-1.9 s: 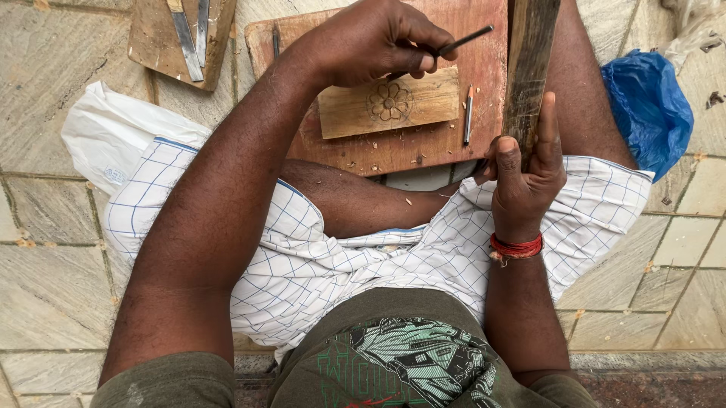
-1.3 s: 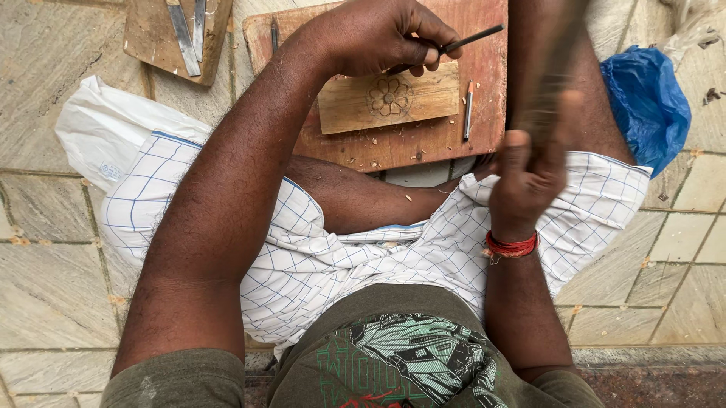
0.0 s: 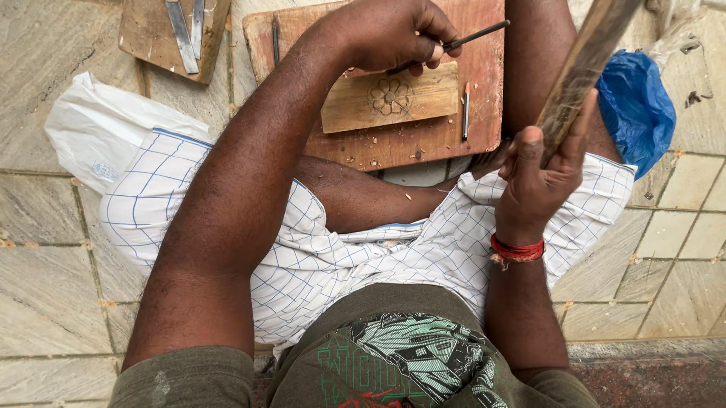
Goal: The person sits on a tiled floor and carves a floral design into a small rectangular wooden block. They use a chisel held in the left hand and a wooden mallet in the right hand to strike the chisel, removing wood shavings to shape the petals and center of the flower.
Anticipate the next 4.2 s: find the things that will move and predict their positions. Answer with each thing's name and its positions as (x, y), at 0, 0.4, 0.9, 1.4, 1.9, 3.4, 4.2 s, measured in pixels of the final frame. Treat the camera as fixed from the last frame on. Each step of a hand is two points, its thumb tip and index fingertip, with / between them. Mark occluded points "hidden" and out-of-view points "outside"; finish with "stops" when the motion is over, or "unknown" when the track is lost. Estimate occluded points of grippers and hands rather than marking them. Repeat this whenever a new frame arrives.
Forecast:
thin dark metal chisel: (448, 48) (447, 48) (446, 45) (448, 45) (448, 42) (440, 39) (441, 34)
wooden stick mallet: (583, 70) (557, 73) (546, 66) (583, 67) (547, 64) (592, 56) (522, 56)
left hand: (440, 55)/(453, 46) (439, 54)/(452, 47) (438, 51)/(451, 44) (439, 53)/(450, 46) (440, 52)/(449, 44) (435, 48)/(439, 39) (434, 43)/(436, 35)
right hand: (523, 135)/(579, 104) (520, 131)/(574, 95) (520, 130)/(569, 92) (529, 131)/(583, 95) (524, 129)/(571, 89) (535, 124)/(593, 82) (531, 123)/(578, 73)

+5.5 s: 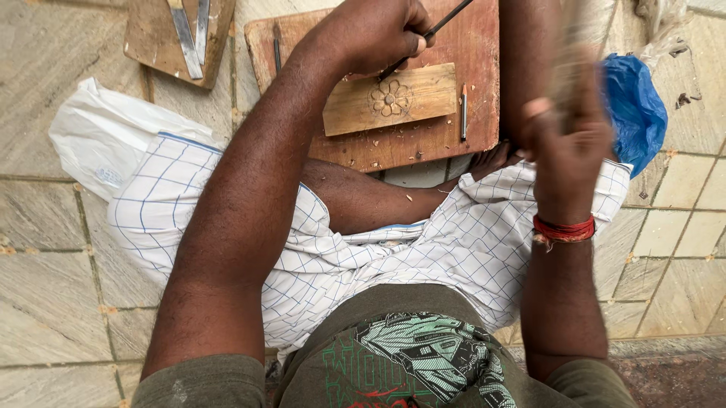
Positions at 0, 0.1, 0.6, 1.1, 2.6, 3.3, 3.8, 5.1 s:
thin dark metal chisel: (430, 34) (429, 35) (425, 34) (422, 31) (412, 33) (406, 31) (400, 28) (395, 31)
wooden stick mallet: (573, 48) (517, 46) (582, 40) (518, 42) (592, 30) (581, 22) (524, 24) (512, 17)
left hand: (426, 45)/(424, 38) (426, 44)/(424, 39) (421, 43)/(419, 38) (419, 39)/(417, 32) (406, 39)/(405, 36) (397, 35)/(396, 40) (392, 26)/(389, 35) (379, 32)/(380, 38)
right hand: (554, 103)/(607, 52) (542, 107)/(586, 52) (543, 105)/(593, 40) (522, 113)/(554, 50) (552, 75)/(599, 7) (540, 67)/outside (525, 74)/(540, 2) (519, 57)/outside

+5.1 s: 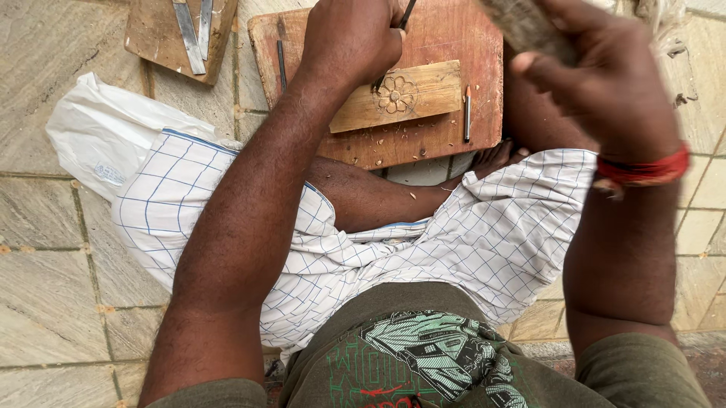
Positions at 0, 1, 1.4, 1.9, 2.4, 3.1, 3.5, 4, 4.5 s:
thin dark metal chisel: (400, 31) (393, 34) (392, 35) (371, 43) (392, 40) (394, 43) (394, 41) (387, 41) (386, 40)
wooden stick mallet: (522, 20) (527, 19) (571, 16) (576, 41) (600, 77) (568, 48) (584, 35) (530, 26) hidden
left hand: (385, 32)/(386, 38) (377, 37)/(375, 38) (376, 39)/(373, 41) (374, 55)/(368, 49) (394, 40)/(392, 30) (398, 39)/(393, 37) (380, 36)/(386, 33) (376, 36)/(376, 34) (378, 39)/(374, 34)
right hand: (528, 61)/outside (522, 49)/(523, 26) (537, 25)/(537, 15) (560, 87)/(593, 26) (560, 136)/(568, 118) (536, 63)/(570, 6) (536, 32)/(538, 33) (543, 48)/(545, 49) (528, 6)/(526, 19)

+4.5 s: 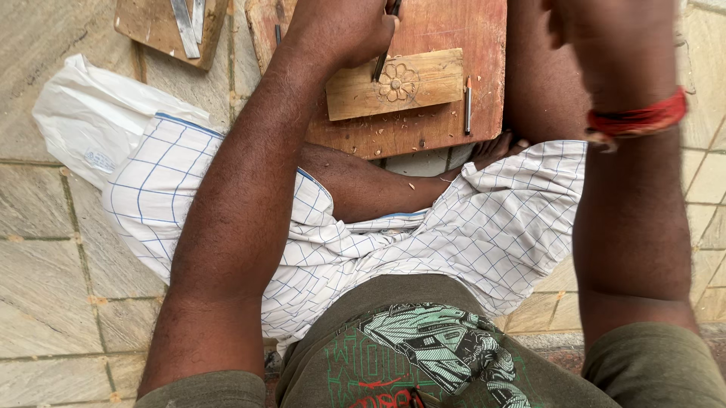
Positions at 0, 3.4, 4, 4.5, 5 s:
thin dark metal chisel: (391, 23) (373, 32) (371, 33) (364, 28) (331, 61)
wooden stick mallet: hidden hidden hidden (518, 4) (548, 69)
left hand: (383, 22)/(379, 16) (366, 34)/(356, 28) (367, 35)/(351, 28) (364, 39)/(349, 30) (348, 64)/(341, 59)

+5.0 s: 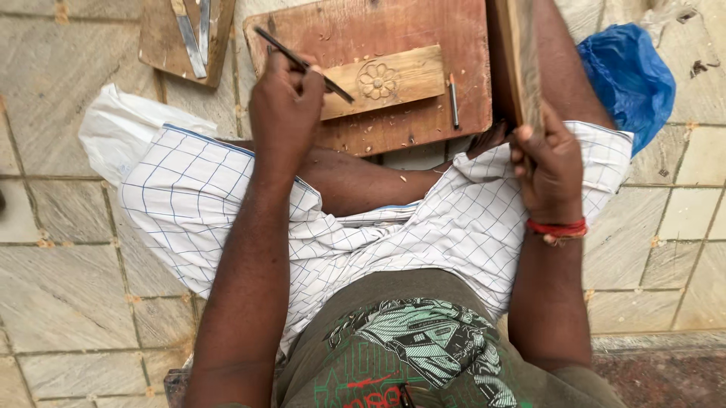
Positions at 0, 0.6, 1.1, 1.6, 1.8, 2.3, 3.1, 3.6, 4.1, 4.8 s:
thin dark metal chisel: (303, 65) (329, 74) (330, 69) (332, 65) (328, 63) (329, 55) (335, 52) (328, 51) (338, 50) hidden
wooden stick mallet: (518, 51) (484, 44) (493, 36) (283, 60) (221, 34) (251, 31) (290, 27) (261, 10) (417, 19) (552, 26)
left hand: (318, 66)/(313, 62) (336, 66)/(335, 65) (339, 62)/(336, 63) (347, 63)/(336, 69) (349, 62)/(336, 67) (348, 55)/(337, 57) (349, 53)/(338, 58) (347, 50)/(337, 52) (349, 49)/(340, 45) outside
right hand: (519, 123)/(523, 88) (486, 125)/(488, 120) (493, 98)/(492, 99) (364, 43)/(338, 13) (332, 31)/outside unknown

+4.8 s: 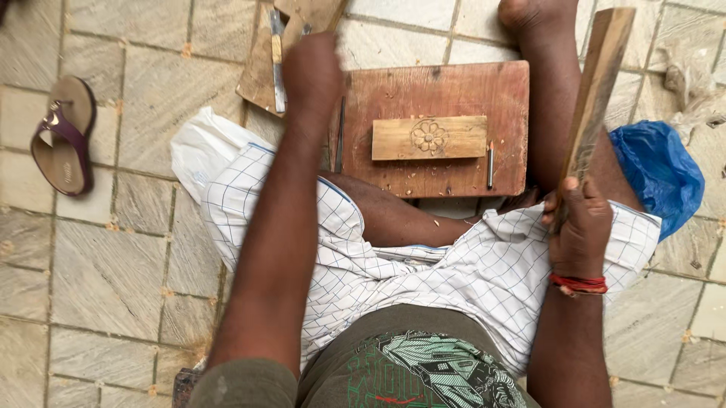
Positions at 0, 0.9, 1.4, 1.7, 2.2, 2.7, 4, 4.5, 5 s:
thin dark metal chisel: hidden (251, 39) (264, 62) (274, 80) stops
wooden stick mallet: (590, 108) (579, 105) (574, 116) (577, 166) (521, 231) (580, 232) (507, 218) (479, 204) (464, 201)
flat steel chisel with tan band: (277, 59) (277, 59) (300, 19) (373, 77) (521, 194) (503, 196) (431, 203) (403, 191) (401, 192)
left hand: (329, 53)/(334, 44) (273, 64)/(257, 63) (269, 34)/(253, 33) (396, 153)/(403, 149) (409, 179)/(413, 172) (408, 179)/(413, 173) (336, 165)/(355, 158) stops
right hand: (572, 176)/(562, 174) (559, 167)/(551, 161) (558, 172)/(550, 169) (533, 235)/(534, 227) (510, 304)/(543, 273) (521, 303)/(566, 282) (498, 293)/(535, 264) (483, 273)/(499, 260) (477, 275)/(492, 258)

